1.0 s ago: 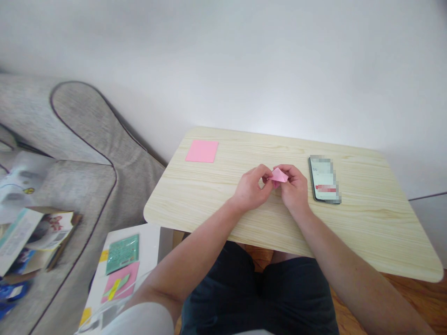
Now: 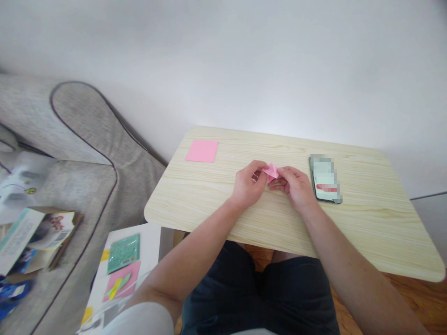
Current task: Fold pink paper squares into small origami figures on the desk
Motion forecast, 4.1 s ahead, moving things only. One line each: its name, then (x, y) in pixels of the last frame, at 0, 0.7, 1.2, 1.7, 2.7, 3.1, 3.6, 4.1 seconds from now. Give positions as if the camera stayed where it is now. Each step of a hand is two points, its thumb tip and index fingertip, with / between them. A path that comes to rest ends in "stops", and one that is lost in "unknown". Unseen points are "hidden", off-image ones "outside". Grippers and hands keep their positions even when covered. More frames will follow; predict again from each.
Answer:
left hand: (263, 174)/(268, 169) (270, 171)/(265, 167) (269, 168)/(269, 169) (270, 169)/(268, 171) (274, 170)/(273, 164) (273, 170)/(270, 165) (268, 165)/(265, 162) (272, 170)/(270, 166)

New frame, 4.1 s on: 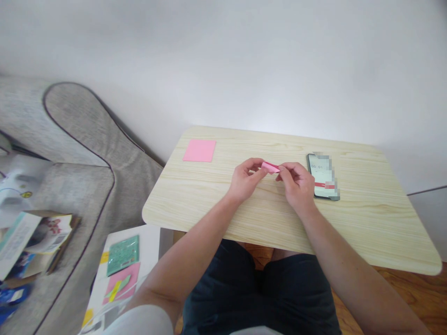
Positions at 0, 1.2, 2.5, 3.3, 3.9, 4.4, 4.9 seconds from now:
left hand: (269, 169)/(267, 164) (273, 175)/(272, 173) (271, 171)/(268, 170) stops
right hand: (280, 168)/(279, 168) (272, 173)/(274, 169) (274, 173)/(274, 166) (275, 172)/(274, 171) (272, 173)/(273, 170) (269, 180)/(269, 178) (271, 177)/(270, 174)

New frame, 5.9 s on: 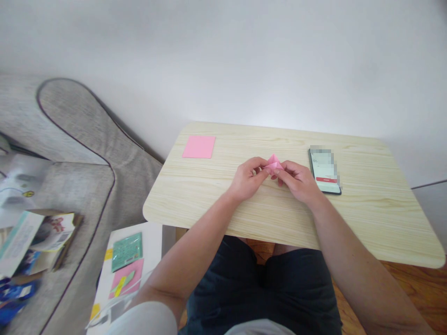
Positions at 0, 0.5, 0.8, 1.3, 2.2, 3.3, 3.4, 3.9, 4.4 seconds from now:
folded pink origami paper: (274, 165) (271, 168) (270, 170) (272, 170) (273, 170) (272, 170) (272, 170) (272, 171) (274, 179)
left hand: (274, 169)/(273, 170) (264, 174)/(268, 178) (263, 175)/(269, 176) (266, 180)/(271, 178) (268, 178)/(270, 176) (272, 168)/(271, 169) (271, 168)/(271, 170) (271, 168)/(270, 171) (277, 173)/(272, 175)

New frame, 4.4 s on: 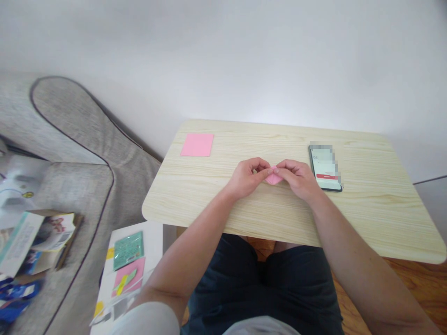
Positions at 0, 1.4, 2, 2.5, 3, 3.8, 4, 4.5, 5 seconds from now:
folded pink origami paper: (274, 176) (270, 166) (270, 163) (270, 161) (278, 171) stops
left hand: (276, 170)/(271, 172) (272, 170)/(268, 165) (272, 165)/(266, 157) (270, 161)/(266, 154) (276, 169)/(274, 163) stops
right hand: (274, 169)/(272, 174) (273, 168)/(273, 168) (273, 167)/(275, 168) (280, 167)/(276, 161) (273, 169)/(275, 166) (271, 172)/(278, 172) stops

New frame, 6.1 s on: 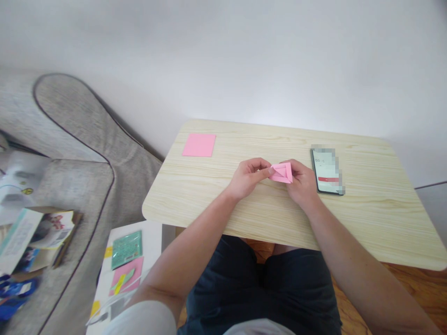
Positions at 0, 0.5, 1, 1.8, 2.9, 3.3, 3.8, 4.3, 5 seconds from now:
folded pink origami paper: (281, 172) (274, 172) (276, 174) (275, 170) (273, 163) (273, 164) (277, 167) (275, 168) (279, 167)
left hand: (276, 170)/(273, 173) (270, 167)/(264, 173) (274, 169)/(269, 174) (274, 165)/(269, 166) (272, 164)/(269, 157) (272, 162)/(271, 159) (275, 168)/(270, 167) (273, 166)/(270, 161) (269, 170)/(275, 169)
right hand: (277, 171)/(277, 172) (283, 163)/(276, 160) (278, 168)/(277, 171) (279, 166)/(276, 165) (276, 169)/(283, 167) (278, 167)/(278, 162) (283, 164)/(283, 160) (280, 166)/(286, 154) (276, 174)/(275, 170)

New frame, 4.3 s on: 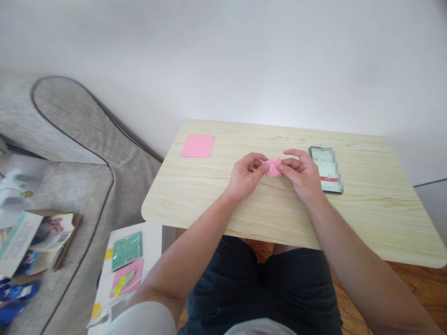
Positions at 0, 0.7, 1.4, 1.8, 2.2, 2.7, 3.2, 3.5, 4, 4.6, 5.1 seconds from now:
left hand: (271, 166)/(268, 161) (267, 170)/(273, 169) (266, 171)/(275, 176) (273, 172)/(269, 165) (264, 167)/(269, 163) (266, 167)/(265, 162) (259, 163)/(264, 160) (260, 164)/(266, 162) (268, 165)/(263, 160) (270, 163)/(264, 161) (272, 166)/(268, 161)
right hand: (278, 166)/(284, 154) (274, 173)/(274, 170) (275, 172)/(276, 164) (276, 169)/(282, 171) (272, 169)/(275, 164) (274, 167)/(281, 165) (272, 169)/(277, 164) stops

